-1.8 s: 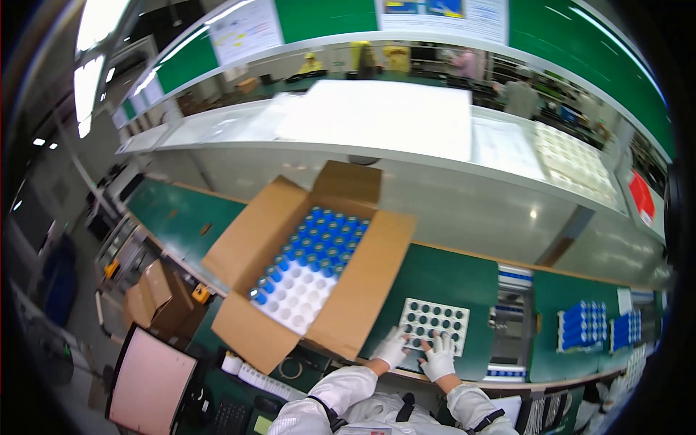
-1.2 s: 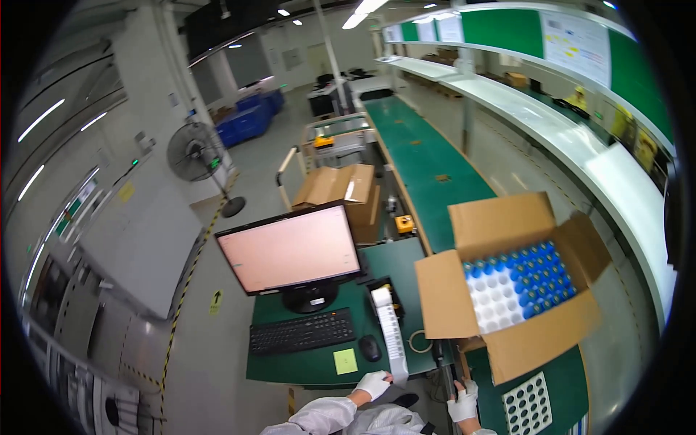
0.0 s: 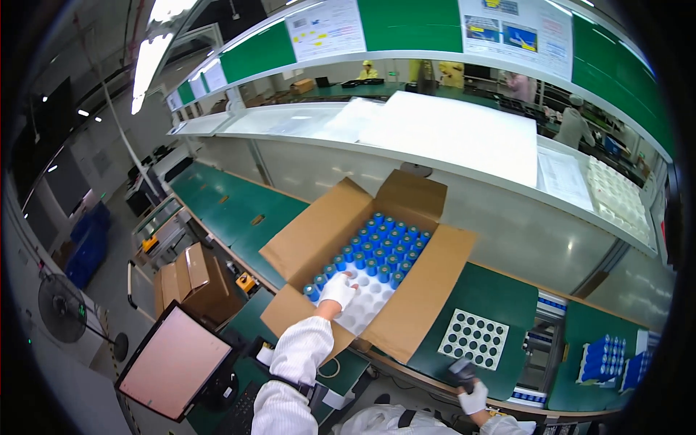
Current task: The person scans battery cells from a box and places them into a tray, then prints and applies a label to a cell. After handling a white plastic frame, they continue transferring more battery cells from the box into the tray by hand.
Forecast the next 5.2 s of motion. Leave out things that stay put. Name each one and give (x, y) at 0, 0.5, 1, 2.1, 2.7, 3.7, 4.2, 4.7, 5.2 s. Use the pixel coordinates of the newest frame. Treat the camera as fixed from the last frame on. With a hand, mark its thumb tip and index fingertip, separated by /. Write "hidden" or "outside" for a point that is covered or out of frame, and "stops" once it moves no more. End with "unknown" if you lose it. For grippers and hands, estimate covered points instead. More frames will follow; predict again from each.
black handheld barcode scanner: (464, 373) (520, 356) (514, 351) (526, 336) stops
blue cylindrical battery cell: (339, 263) (331, 262) (329, 259) (485, 313) (466, 316) (464, 313) stops
blue cylindrical battery cell: (329, 272) (329, 272) (329, 272) hidden (327, 275) (357, 266) (390, 280) (479, 306) (488, 322)
left hand: (355, 287)/(348, 275) (335, 269)/(329, 257) (328, 253)/(318, 247) (342, 268)/(332, 255) (330, 281)/(321, 273) (332, 254)/(343, 259) (368, 270)/(380, 274) (358, 276)/(350, 269) (321, 289)/(311, 280)
right hand: (461, 388)/(468, 381) (503, 373)/(515, 370) (500, 366)/(513, 363) (479, 315)/(490, 305) (458, 319)/(468, 309) (456, 315)/(467, 309) (440, 304)/(454, 283) (471, 313)/(484, 304) (477, 321)/(491, 322)

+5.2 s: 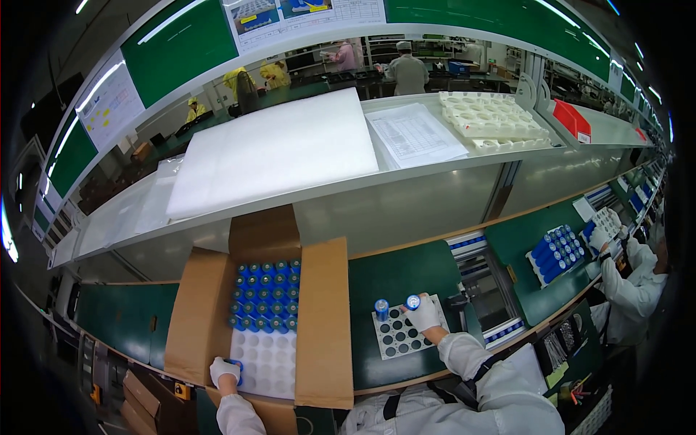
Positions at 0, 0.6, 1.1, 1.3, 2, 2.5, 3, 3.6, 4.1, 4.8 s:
blue cylindrical battery cell: (233, 366) (224, 364) (258, 337) (275, 335) (355, 334) (438, 295) stops
blue cylindrical battery cell: (230, 380) (230, 380) (230, 380) (230, 380) (230, 380) (232, 381) (231, 380) (221, 368) (292, 337) (397, 314)
left hand: (239, 367)/(225, 363) (217, 361)/(207, 361) (227, 341)/(238, 339) (246, 338)/(258, 334) (290, 335)/(295, 331) (238, 385)/(225, 378) (234, 379)/(219, 377) (212, 372)/(204, 375) (265, 348)/(282, 339) (291, 323)/(282, 312)
right hand: (401, 308)/(416, 299) (398, 308)/(413, 299) (378, 318)/(384, 295) (377, 314)/(383, 301) (357, 347)/(355, 323) (431, 300)/(442, 288) (428, 301)/(438, 290) (426, 302)/(436, 292) (418, 304)/(430, 281) (389, 320)/(398, 304)

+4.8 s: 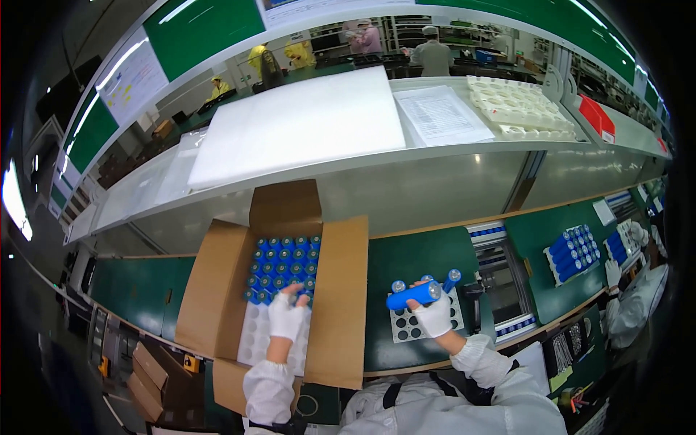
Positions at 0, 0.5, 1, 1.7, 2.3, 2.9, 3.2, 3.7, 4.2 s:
blue cylindrical battery cell: (414, 296) (408, 307) (401, 304) hidden hidden (402, 304) stops
blue cylindrical battery cell: hidden hidden hidden (293, 296) (285, 296) (337, 301) (368, 312) (435, 303) (428, 298)
left hand: (307, 299)/(299, 288) (319, 308)/(307, 294) (315, 303)/(305, 297) (284, 296)/(272, 290) (266, 293)/(264, 291) (301, 295)/(322, 291) (327, 300)/(337, 297) (301, 308)/(286, 294) (290, 298)/(276, 287)
right hand: (405, 302)/(416, 286) (400, 313)/(410, 300) (395, 311)/(407, 304) (391, 295)/(410, 281) (392, 291)/(407, 286) (335, 316)/(343, 287) (370, 326)/(378, 300) (423, 307)/(438, 300) (417, 303)/(433, 297)

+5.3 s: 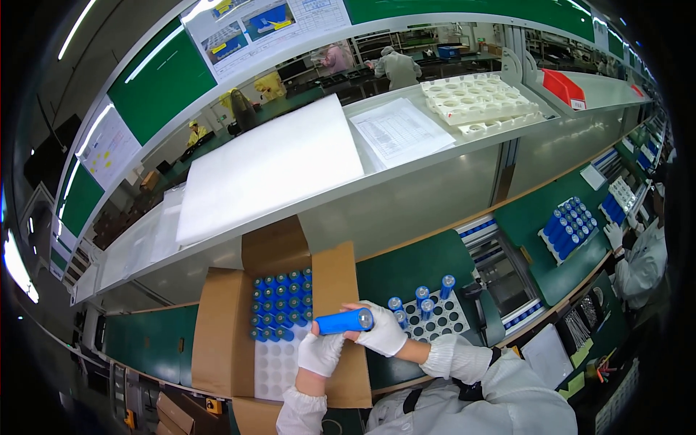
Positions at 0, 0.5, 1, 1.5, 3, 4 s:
blue cylindrical battery cell: (344, 322) (425, 321) (461, 299) (452, 298) (444, 282) (449, 297)
blue cylindrical battery cell: hidden hidden (280, 330) (279, 329) (288, 321) (411, 322)
left hand: (306, 322)/(328, 315) (314, 318)/(306, 313) (291, 336)/(277, 332) (264, 329)/(258, 327) (261, 326)/(275, 317) (276, 338)/(258, 330)
right hand: (346, 335)/(347, 306) (426, 330)/(433, 307) (451, 305)/(462, 295) (445, 305)/(454, 296) (438, 287)/(450, 280) (415, 327)/(422, 308)

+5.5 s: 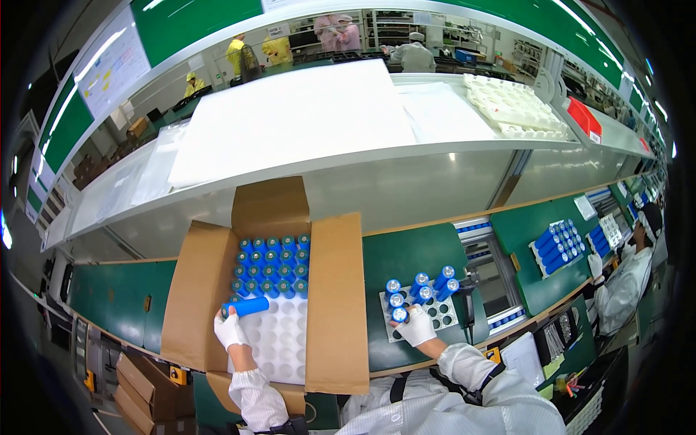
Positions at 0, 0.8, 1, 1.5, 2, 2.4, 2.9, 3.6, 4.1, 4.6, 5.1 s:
blue cylindrical battery cell: (246, 308) (331, 294) (347, 297) (439, 309) (430, 307) stops
blue cylindrical battery cell: hidden (240, 305) (240, 305) (234, 301) (238, 302) (225, 299) (268, 302) (379, 303) (465, 297) (456, 303) (454, 302)
left hand: (228, 306)/(223, 305) (293, 298)/(311, 290) (308, 297)/(327, 291) (243, 299)/(228, 294) (240, 303)/(228, 299) (216, 297)/(208, 300) (239, 304)/(247, 297) (333, 297)/(352, 294) (286, 288)/(274, 276) (299, 297)/(292, 284) (298, 287)/(290, 284)
right hand: (391, 325)/(406, 311) (336, 312)/(340, 285) (348, 312)/(352, 285) (433, 315)/(443, 301) (419, 315)/(431, 306) (416, 315)/(427, 308) (416, 317)/(429, 305) (373, 321)/(378, 285) (454, 303)/(463, 290) (445, 308)/(457, 301) (443, 307)/(454, 300)

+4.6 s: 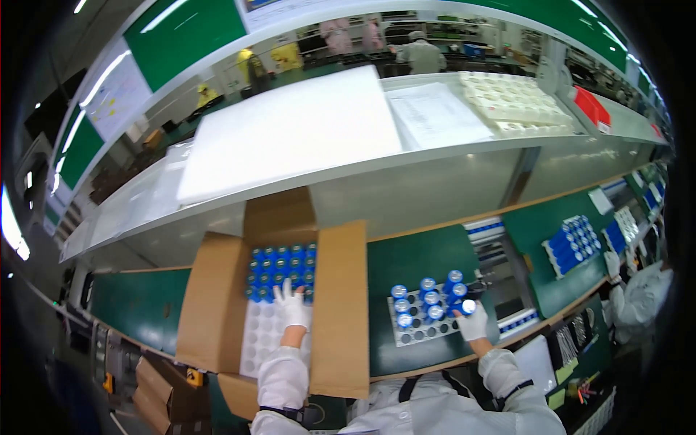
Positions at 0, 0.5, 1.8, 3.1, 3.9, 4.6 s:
blue cylindrical battery cell: hidden hidden (285, 293) (431, 336) (413, 337) (409, 334)
blue cylindrical battery cell: hidden hidden hidden hidden (290, 289) (293, 304)
left hand: (310, 301)/(303, 289) (309, 292)/(301, 289) (255, 297)/(271, 288) (294, 295)/(278, 283) (299, 293)/(285, 284) (258, 305)/(270, 297)
right hand: (454, 312)/(467, 305) (452, 312)/(464, 304) (447, 311)/(457, 304) (422, 342)/(438, 326) (401, 344)/(416, 332) (399, 341)/(414, 332)

